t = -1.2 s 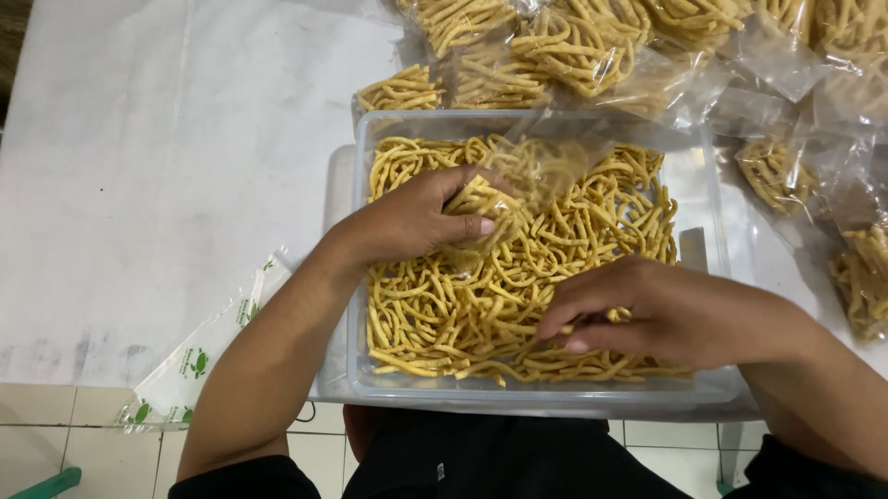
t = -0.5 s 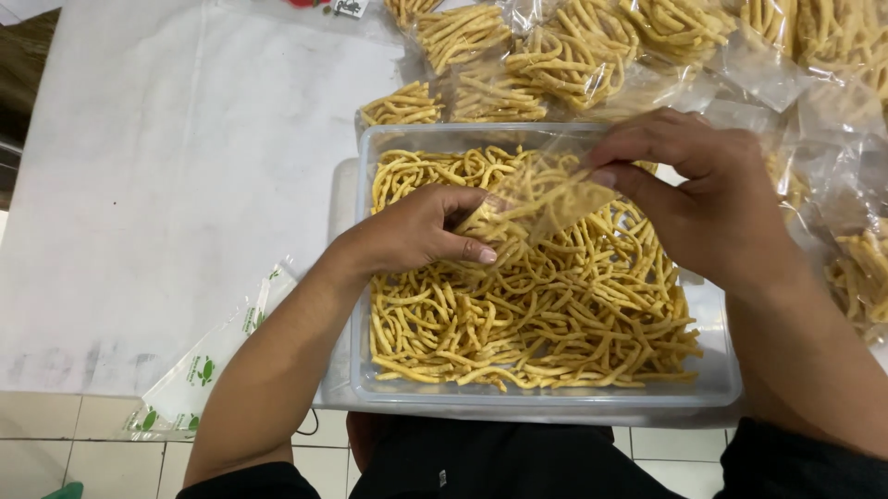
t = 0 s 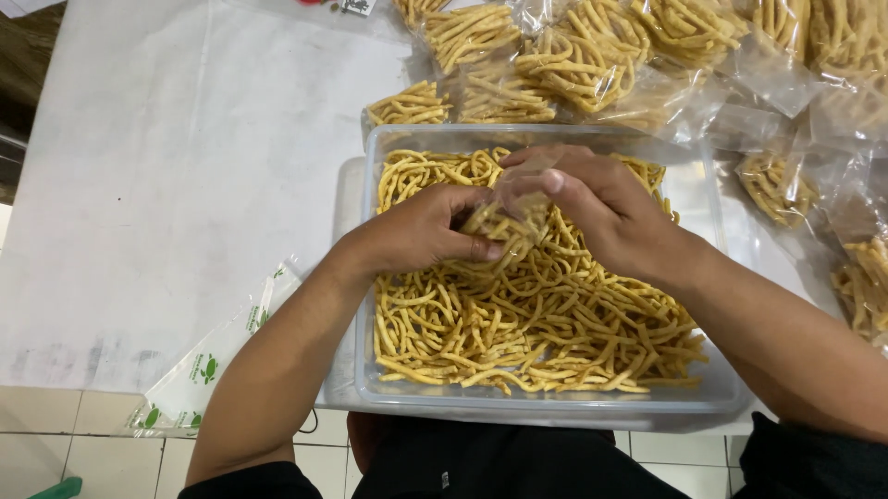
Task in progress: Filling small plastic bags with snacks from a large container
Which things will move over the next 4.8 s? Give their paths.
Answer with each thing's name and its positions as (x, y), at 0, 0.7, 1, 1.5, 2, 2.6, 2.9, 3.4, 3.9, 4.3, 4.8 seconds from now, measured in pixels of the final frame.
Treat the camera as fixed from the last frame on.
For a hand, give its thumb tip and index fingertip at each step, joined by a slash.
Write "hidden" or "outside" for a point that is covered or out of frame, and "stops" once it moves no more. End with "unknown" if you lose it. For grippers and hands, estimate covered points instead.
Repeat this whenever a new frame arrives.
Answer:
small clear plastic bag of snack sticks: (511, 222) (547, 198) (524, 200) (529, 200) (551, 217) (528, 228) (527, 222) (520, 228) (504, 238) (502, 233) (529, 226)
yellow snack stick: hidden hidden hidden (669, 264) (683, 169) (582, 210) (579, 214) (564, 228) hidden hidden hidden
left hand: (502, 255)/(520, 224) (506, 248)/(512, 231) (506, 227)/(501, 221) (508, 236)/(501, 222) (513, 263)/(509, 244) (508, 236)/(527, 229) (498, 205)/(532, 219) (503, 199)/(522, 225) (509, 203)/(515, 250) (511, 198)/(532, 217) (519, 231)/(524, 240)
right hand: (547, 173)/(497, 188) (671, 140)/(686, 110) (644, 289)/(643, 290) (679, 254)/(658, 251) (701, 153)/(741, 130) (620, 186)/(622, 172) (628, 193)/(623, 172) (605, 211)/(614, 205) (577, 230)/(573, 221) (554, 199)/(538, 207) (627, 187)/(614, 195)

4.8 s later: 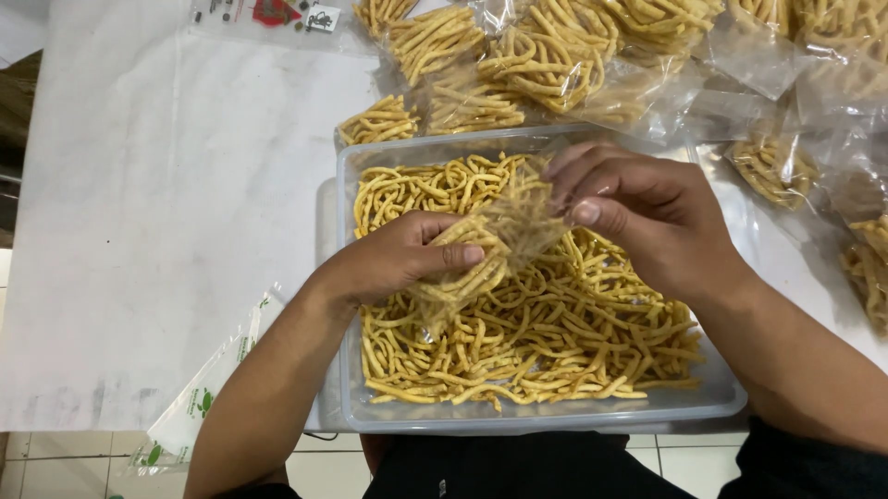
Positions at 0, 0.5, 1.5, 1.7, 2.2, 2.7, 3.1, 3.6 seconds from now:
small clear plastic bag of snack sticks: (488, 249) (499, 228) (511, 221) (520, 229) (508, 247) (487, 268) (476, 268) (469, 267)
yellow snack stick: hidden hidden (642, 145) (662, 167) (584, 225) (523, 270) (510, 271) (483, 275)
left hand: (482, 254)/(494, 257) (483, 258)/(493, 237) (481, 277)/(504, 222) (481, 283)/(508, 243) (490, 285)/(509, 229) (477, 255)/(517, 220) (476, 240)/(514, 219) (475, 225)/(505, 214)
right hand: (576, 209)/(567, 216) (609, 161)/(598, 176) (671, 114)/(697, 95) (698, 141)/(726, 117) (554, 229)/(554, 217) (542, 232)/(547, 227) (543, 227)/(541, 229) (546, 225)/(516, 257)

